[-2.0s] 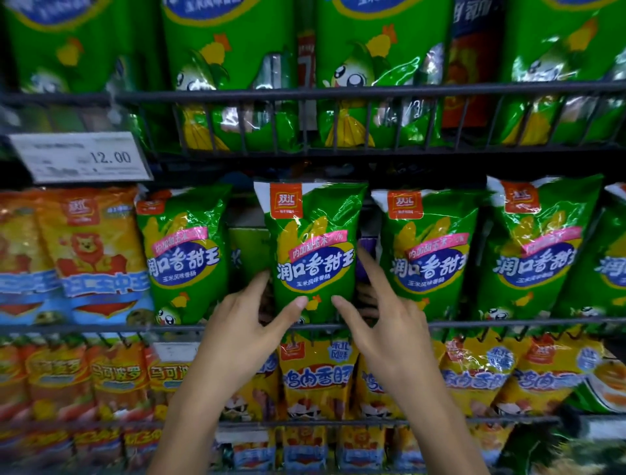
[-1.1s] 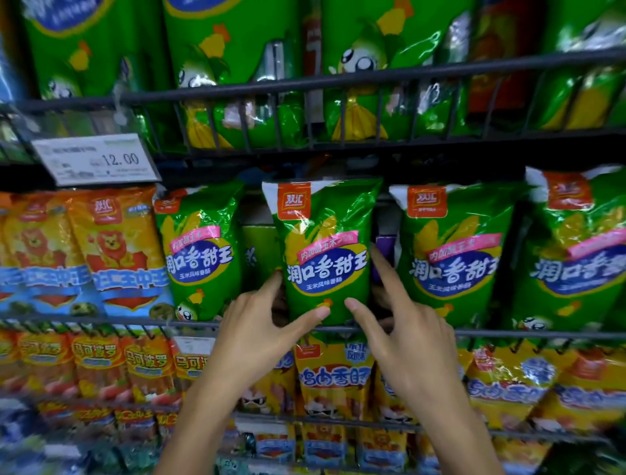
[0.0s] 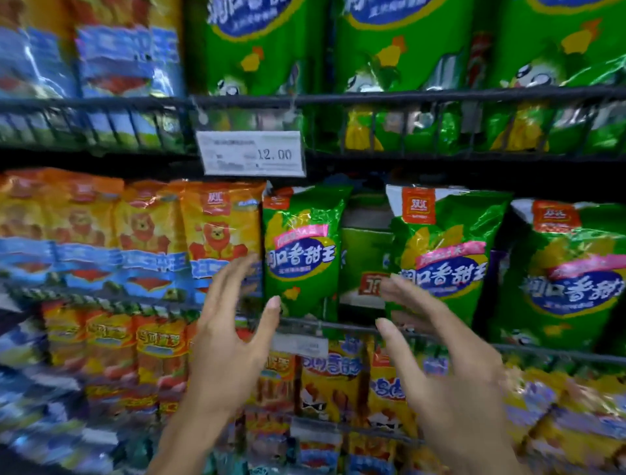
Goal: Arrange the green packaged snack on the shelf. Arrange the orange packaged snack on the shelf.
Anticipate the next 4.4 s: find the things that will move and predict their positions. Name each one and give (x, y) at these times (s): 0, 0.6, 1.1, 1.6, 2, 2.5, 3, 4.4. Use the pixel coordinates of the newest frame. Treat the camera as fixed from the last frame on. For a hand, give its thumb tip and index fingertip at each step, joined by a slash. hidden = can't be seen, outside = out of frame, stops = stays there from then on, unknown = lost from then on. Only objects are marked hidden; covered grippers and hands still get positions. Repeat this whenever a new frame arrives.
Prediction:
green corn sausage pack: (301, 253) (312, 246) (332, 253) stops
left hand: (279, 300)/(263, 252) (279, 314)/(274, 250) (299, 321)/(298, 261) (300, 321)/(302, 262) (295, 314)/(300, 262) (296, 310)/(302, 260) (293, 326)/(297, 267) (205, 315)/(223, 266)
right hand: (364, 328)/(381, 274) (330, 283)/(355, 249) (345, 290)/(372, 258) (352, 289)/(382, 245) (351, 293)/(379, 247) (356, 288)/(377, 246) (349, 299)/(373, 247) (255, 260)/(278, 236)

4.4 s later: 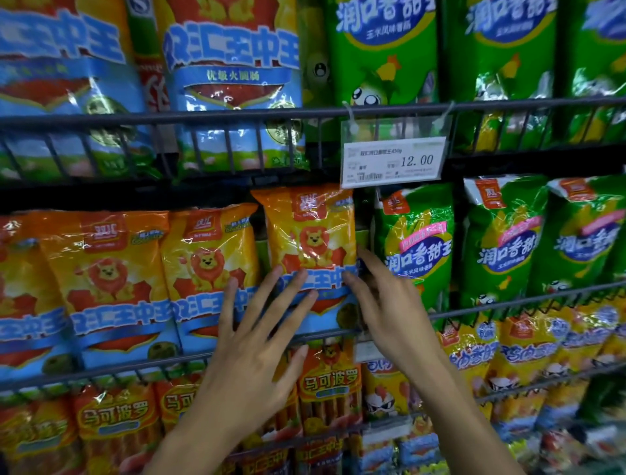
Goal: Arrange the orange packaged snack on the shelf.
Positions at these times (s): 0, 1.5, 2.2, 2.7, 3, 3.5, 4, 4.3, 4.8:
orange lion sausage pack: (313, 260) (327, 263) stops
orange lion sausage pack: (210, 276) (210, 276) (222, 273) (221, 261) (221, 261) (227, 274) (232, 273) (228, 276) (235, 275)
left hand: (309, 344)/(312, 287) (253, 340)/(251, 293) (203, 356)/(203, 294) (208, 341)/(205, 280) (208, 340)/(203, 281) (205, 343)/(211, 290) (227, 321)/(228, 261) (224, 316)/(221, 258) (126, 345)/(119, 294)
right hand: (347, 273)/(352, 245) (333, 317)/(342, 271) (234, 309)/(263, 259) (237, 287)/(260, 241) (241, 283)/(251, 232) (238, 320)/(268, 257) (229, 328)/(258, 268) (230, 312)/(249, 251) (158, 361)/(186, 285)

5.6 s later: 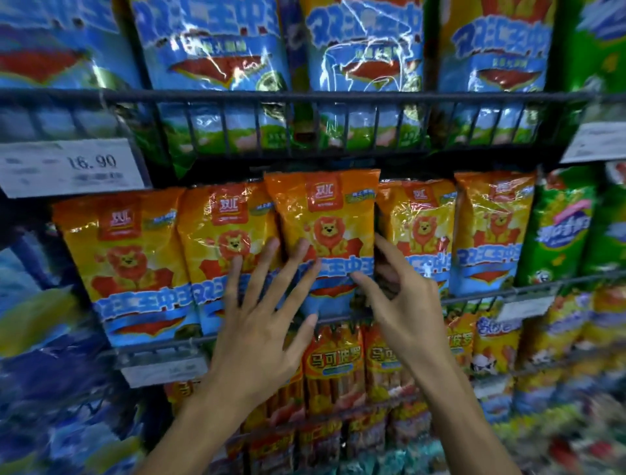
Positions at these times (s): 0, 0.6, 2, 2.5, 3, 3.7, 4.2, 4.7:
orange lion sausage pack: (232, 255) (232, 255) (232, 255) (232, 255) (232, 255) (237, 260) (240, 258) (245, 259)
left hand: (317, 314)/(315, 258) (316, 315)/(318, 264) (322, 300)/(323, 254) (318, 257)/(321, 217) (298, 269)/(294, 212) (209, 309)/(205, 257) (215, 315)/(211, 259) (221, 315)/(220, 263)
right hand: (354, 275)/(372, 231) (359, 273)/(364, 235) (355, 323)/(356, 286) (331, 255)/(346, 213) (322, 262)/(340, 210) (239, 315)/(274, 236) (255, 299)/(272, 230) (269, 294)/(280, 230)

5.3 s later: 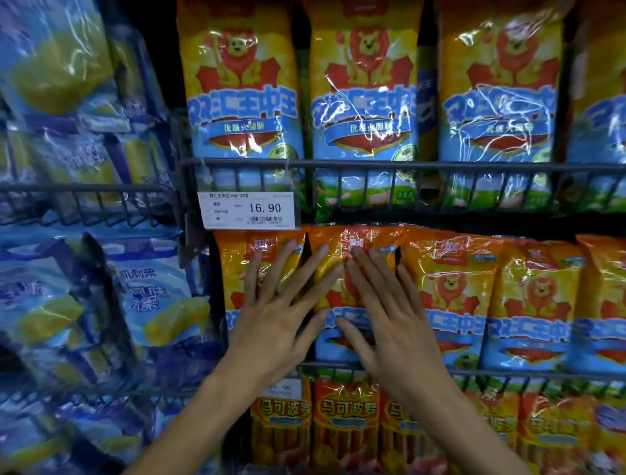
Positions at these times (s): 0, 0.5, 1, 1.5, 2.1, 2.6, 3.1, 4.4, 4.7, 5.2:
left hand: (327, 307)/(334, 260) (309, 295)/(303, 253) (334, 310)/(338, 264) (318, 317)/(318, 270) (326, 346)/(323, 296) (329, 347)/(326, 294) (318, 357)/(325, 320) (306, 421)/(302, 387) (295, 460)/(297, 419) outside/(332, 438)
right hand: (338, 314)/(355, 259) (329, 309)/(353, 250) (356, 301)/(389, 248) (358, 355)/(385, 293) (389, 360)/(420, 305) (398, 362)/(420, 307) (411, 382)/(422, 339) (341, 438)/(366, 404) (349, 449)/(377, 422) (378, 468)/(397, 437)

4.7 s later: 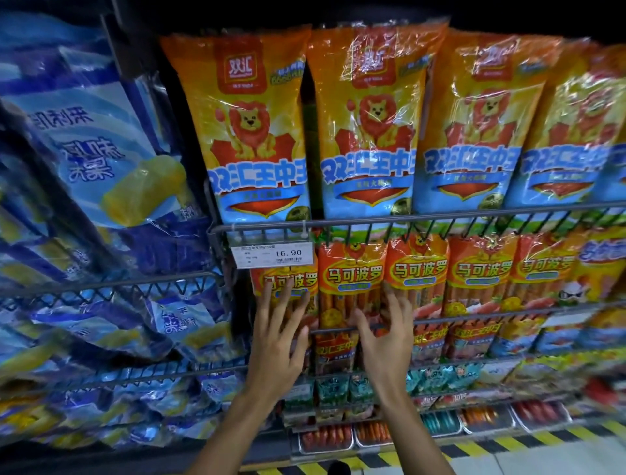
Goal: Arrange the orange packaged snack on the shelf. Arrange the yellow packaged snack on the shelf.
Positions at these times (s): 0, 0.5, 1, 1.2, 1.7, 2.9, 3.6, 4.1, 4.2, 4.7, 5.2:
yellow chicken sausage pack: (590, 269) (590, 269) (590, 269) (590, 269) (590, 269) (591, 262) (604, 259) stops
left hand: (306, 324)/(304, 291) (338, 335)/(341, 301) (441, 317)/(447, 279) (473, 313)/(477, 275) (504, 297)/(508, 259) (595, 301)/(608, 260) (617, 300)/(621, 266) outside outside outside outside
right hand: (358, 307)/(383, 282) (386, 319)/(402, 292) (480, 302)/(495, 273) (496, 297)/(510, 267) (548, 289)/(548, 265) (607, 278)/(607, 268) outside outside outside outside outside

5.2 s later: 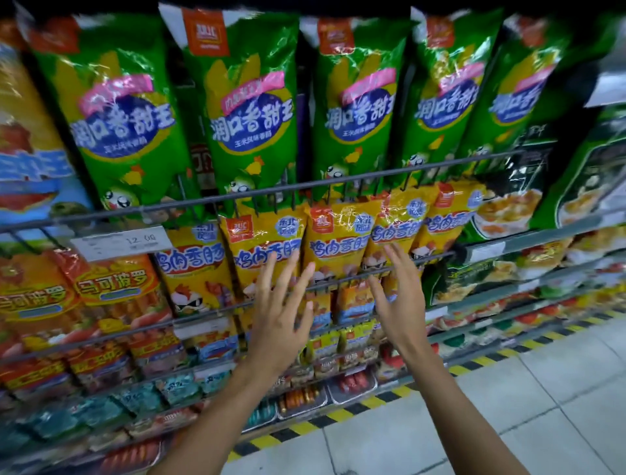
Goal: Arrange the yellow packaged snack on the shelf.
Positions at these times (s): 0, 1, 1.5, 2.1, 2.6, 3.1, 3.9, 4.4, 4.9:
left hand: (311, 297)/(310, 261) (371, 254)/(365, 220) (364, 238)/(363, 207) (359, 241)/(352, 208) (329, 257)/(320, 225) (327, 282)/(322, 248) (448, 268)/(418, 238) (445, 267)/(424, 237) (430, 266)/(441, 230)
right hand: (371, 274)/(387, 243) (380, 250)/(389, 212) (383, 244)/(389, 211) (374, 235)/(384, 198) (375, 235)/(383, 202) (367, 278)/(371, 240) (464, 220)/(463, 213) (465, 219)/(461, 211) (467, 237)/(472, 209)

